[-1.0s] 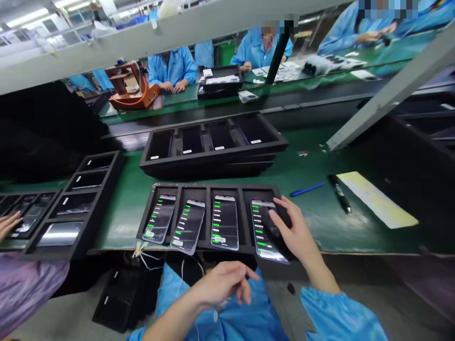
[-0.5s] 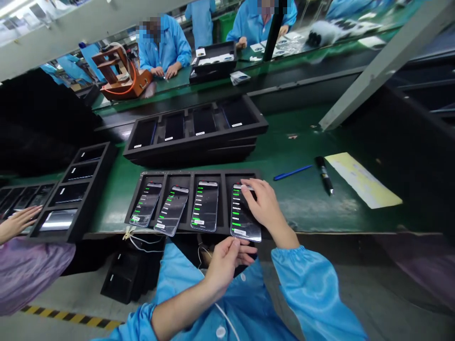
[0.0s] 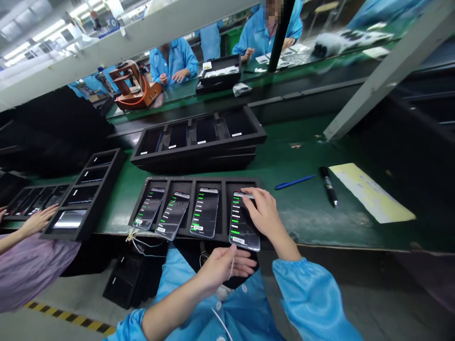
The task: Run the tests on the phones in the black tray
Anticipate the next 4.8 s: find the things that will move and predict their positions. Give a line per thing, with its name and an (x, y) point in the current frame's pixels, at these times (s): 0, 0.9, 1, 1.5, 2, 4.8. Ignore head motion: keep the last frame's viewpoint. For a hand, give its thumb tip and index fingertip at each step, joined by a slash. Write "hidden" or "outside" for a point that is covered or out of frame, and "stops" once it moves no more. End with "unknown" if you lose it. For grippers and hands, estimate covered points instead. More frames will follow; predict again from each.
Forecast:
white charging cable: (230, 273) (226, 254) stops
blue-edged smartphone: (244, 221) (245, 205) stops
left hand: (239, 241)/(251, 257) (151, 204)/(153, 205) (140, 199)/(142, 202) (132, 197)/(141, 201) (132, 191)/(140, 192) (147, 169)/(148, 172)
right hand: (244, 197)/(240, 192) (241, 206)/(240, 193) (241, 209)/(240, 193) (243, 204)/(240, 194) (246, 183)/(238, 182) unknown

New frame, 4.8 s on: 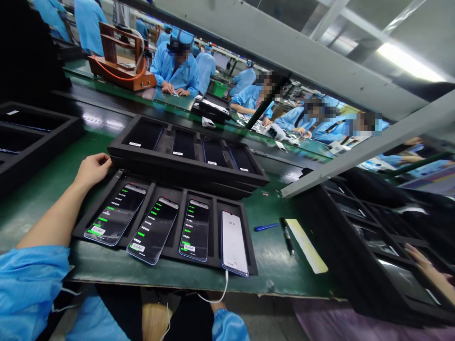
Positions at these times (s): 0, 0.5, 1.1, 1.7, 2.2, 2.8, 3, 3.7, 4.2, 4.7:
white charging cable: (215, 301) (215, 301) (215, 301) (215, 301) (215, 301) (215, 301) (215, 301) (209, 303) (200, 327) (163, 308)
left hand: (113, 160)/(112, 166) (113, 161)/(113, 166) (115, 159)/(114, 166) (117, 159)/(118, 165) (116, 160)/(118, 165) (117, 159)/(118, 165) (116, 159)/(118, 165) (117, 160)/(118, 165) (111, 155)/(115, 161) (178, 192)/(173, 194)

